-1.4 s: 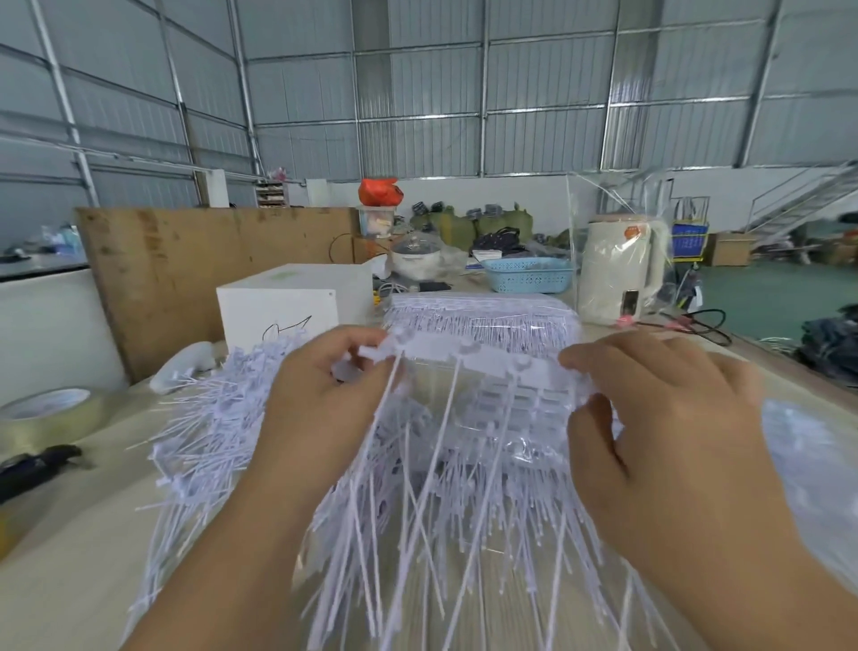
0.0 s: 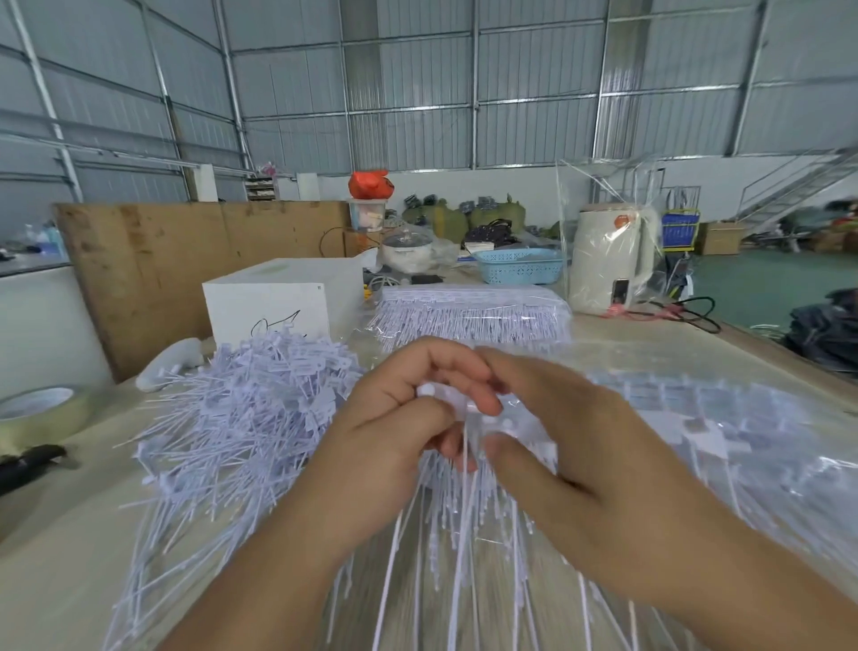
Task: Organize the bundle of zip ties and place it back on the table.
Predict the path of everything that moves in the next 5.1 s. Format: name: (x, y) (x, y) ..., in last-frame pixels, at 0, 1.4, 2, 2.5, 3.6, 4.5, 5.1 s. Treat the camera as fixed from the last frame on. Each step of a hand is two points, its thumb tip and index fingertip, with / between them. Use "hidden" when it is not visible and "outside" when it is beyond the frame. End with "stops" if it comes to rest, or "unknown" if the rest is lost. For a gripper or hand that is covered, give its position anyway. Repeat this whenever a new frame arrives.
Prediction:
bundle of white zip ties: (466, 443) (476, 436) (468, 468) (431, 436) (461, 439) (468, 427) (452, 428)
left hand: (449, 422)/(497, 393) (484, 453)/(507, 437) (502, 522)/(460, 485) (466, 404)/(414, 422) (510, 465)/(481, 454) (468, 378)/(423, 399) (473, 444)/(493, 412)
right hand: (486, 430)/(457, 404) (480, 430)/(475, 385) (496, 466)/(538, 490) (544, 363)/(570, 411) (488, 452)/(473, 432) (517, 373)/(528, 410) (497, 428)/(509, 452)

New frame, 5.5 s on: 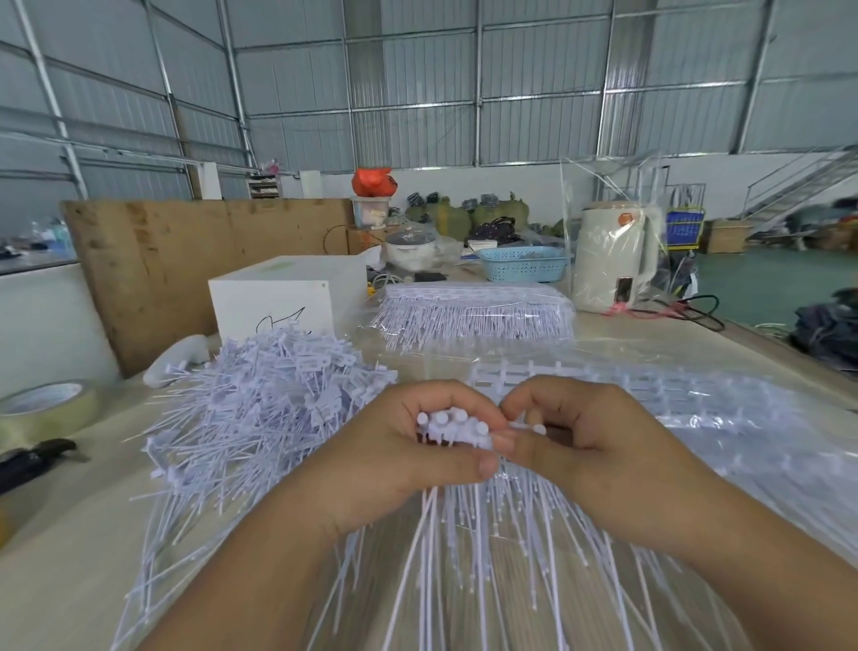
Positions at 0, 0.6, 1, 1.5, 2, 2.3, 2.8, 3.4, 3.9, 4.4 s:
bundle of white zip ties: (459, 436) (452, 424) (450, 424) (475, 432) (474, 434) (461, 432) (460, 418) (463, 452) (447, 415) (461, 416)
left hand: (501, 468)/(512, 440) (503, 447)/(489, 436) (490, 386)/(471, 394) (512, 448)/(532, 414) (494, 445)/(522, 423) (515, 453)/(498, 446) (512, 423)/(497, 400) (499, 488)/(527, 472) (500, 398)/(495, 405) (502, 416)/(514, 382)
right hand: (487, 434)/(495, 433) (502, 421)/(554, 467) (549, 352)/(594, 406) (501, 431)/(487, 373) (506, 421)/(550, 465) (499, 429)/(506, 425) (513, 392)/(523, 355) (482, 450)/(478, 437) (493, 402)/(526, 432) (488, 440)/(498, 401)

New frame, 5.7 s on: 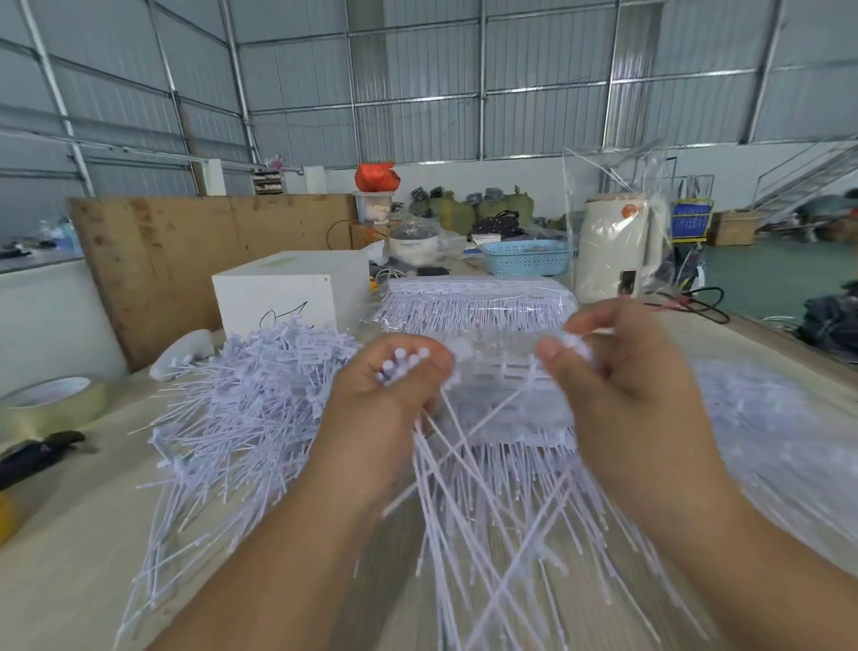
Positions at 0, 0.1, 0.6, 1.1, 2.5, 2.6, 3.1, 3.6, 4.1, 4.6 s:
bundle of white zip ties: (429, 409) (418, 402) (461, 452) (447, 411) (475, 473) (480, 456) (482, 459) (479, 466) (469, 463) (444, 424)
left hand: (455, 362)/(451, 362) (442, 360)/(436, 359) (493, 485)/(533, 457) (494, 430)/(501, 416) (493, 504)/(542, 488) (507, 480)/(537, 465) (523, 488)/(549, 457) (524, 492)/(545, 471) (515, 491)/(523, 477) (506, 461)/(482, 430)
right hand: (541, 339)/(562, 338) (559, 325)/(589, 306) (469, 513)/(458, 411) (484, 429)/(525, 444) (447, 583)/(461, 323) (450, 552)/(479, 306) (441, 551)/(466, 321) (432, 555)/(466, 317) (452, 553)/(463, 342) (496, 432)/(526, 452)

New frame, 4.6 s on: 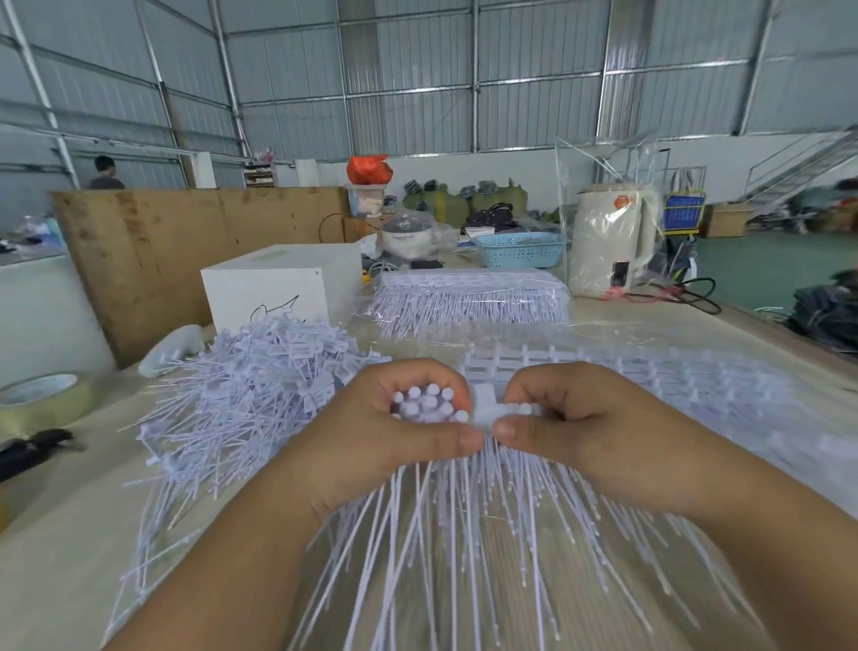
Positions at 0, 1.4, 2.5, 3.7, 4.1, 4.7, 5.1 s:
bundle of white zip ties: (436, 416) (437, 412) (468, 416) (352, 409) hidden hidden hidden
clear plastic bag of zip tie strips: (657, 396) (657, 396) (657, 396) (657, 396) (657, 396) (657, 396) (625, 403)
left hand: (498, 453)/(474, 422) (459, 382)/(457, 381) (506, 470)/(477, 342) (343, 384)/(315, 361) (377, 386)/(334, 356) (455, 420)/(448, 402) (427, 397)/(429, 420)
right hand: (489, 424)/(519, 443) (479, 392)/(501, 399) (466, 416)/(472, 368) (450, 486)/(458, 503) (502, 432)/(523, 462) (493, 459)/(483, 437) (515, 464)/(473, 422)

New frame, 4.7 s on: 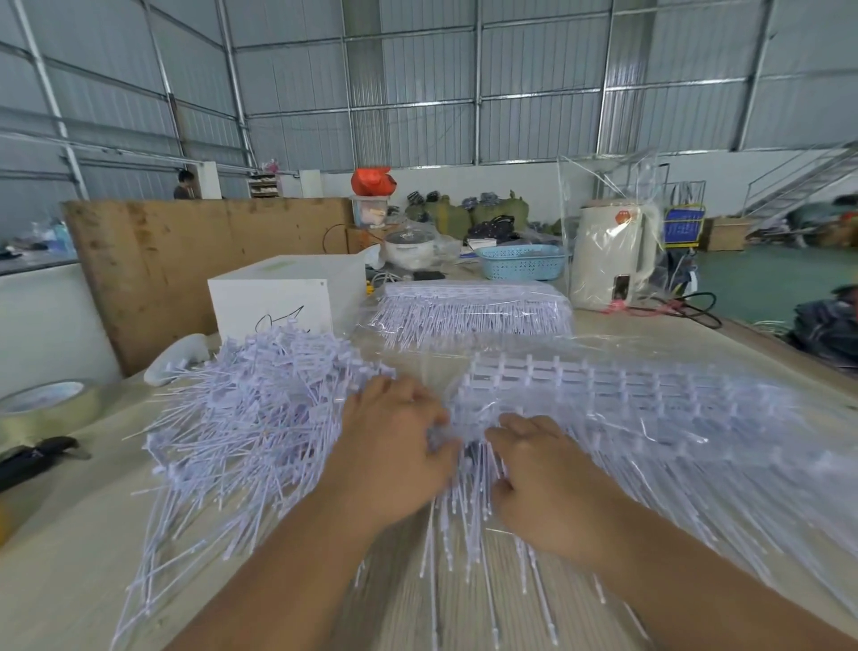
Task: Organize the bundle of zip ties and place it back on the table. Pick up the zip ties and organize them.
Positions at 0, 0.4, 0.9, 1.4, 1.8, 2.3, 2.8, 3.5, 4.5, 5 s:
strip of white zip ties: hidden (473, 467) (476, 475) (485, 488) (487, 469) (480, 441) (459, 460) (459, 425) (502, 422) (512, 439)
clear plastic bag of zip tie strips: (630, 419) (630, 422) (614, 416) (638, 413) (638, 413) (638, 413) (638, 413) (671, 410) (710, 430) (707, 433)
left hand: (460, 434)/(453, 416) (432, 410)/(433, 433) (438, 406)/(447, 428) (470, 455)/(487, 472) (480, 443)/(503, 452) (480, 434)/(498, 451) (434, 401)/(458, 407) (368, 338)/(361, 399) (482, 435)/(497, 401) (492, 443)/(490, 390)
right hand: (497, 473)/(487, 451) (518, 478)/(477, 435) (493, 459)/(473, 438) (483, 461)/(477, 459) (500, 428)/(511, 437) (497, 418)/(503, 427) (455, 442)/(446, 431) (473, 411)/(525, 446) (492, 395)/(535, 417) (504, 434)/(553, 433)

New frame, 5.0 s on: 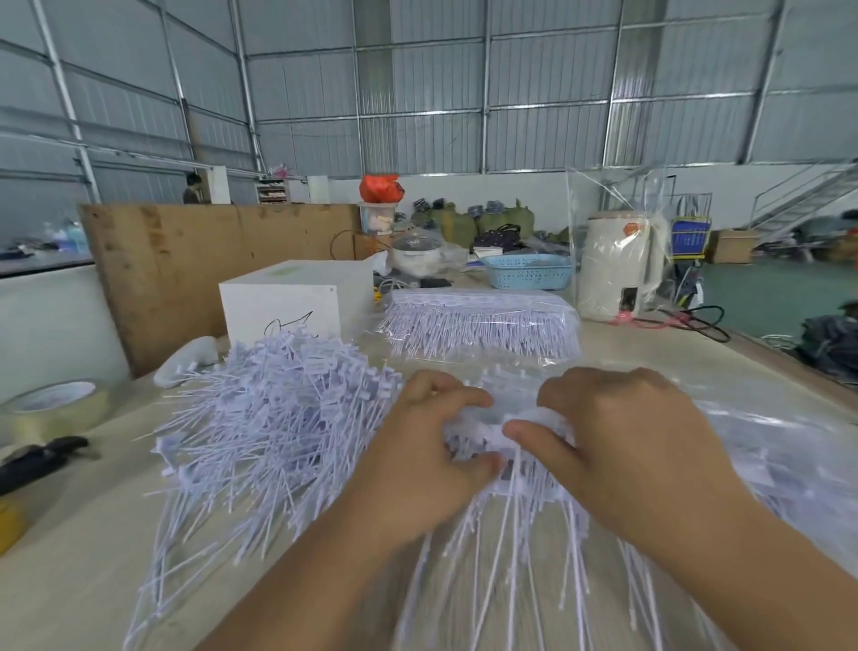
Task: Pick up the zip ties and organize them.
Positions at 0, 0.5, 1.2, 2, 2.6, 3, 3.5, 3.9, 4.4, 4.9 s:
strip of white zip ties: (523, 450) (516, 459) (456, 388) (493, 400) (501, 418) (502, 430) (503, 465) (501, 418) (467, 409) (474, 407)
clear plastic bag of zip tie strips: (724, 450) (685, 442) (688, 455) (665, 437) (651, 426) stops
left hand: (502, 453)/(500, 400) (480, 438)/(512, 431) (380, 350)/(392, 343) unknown
right hand: (514, 444)/(564, 445) (512, 429)/(572, 484) (519, 398)/(522, 383) (513, 410)/(544, 379) (562, 429)/(523, 359) (523, 461)/(539, 436) (519, 480)/(512, 460) (548, 435)/(525, 375) (469, 448)/(466, 390) (478, 416)/(487, 357)

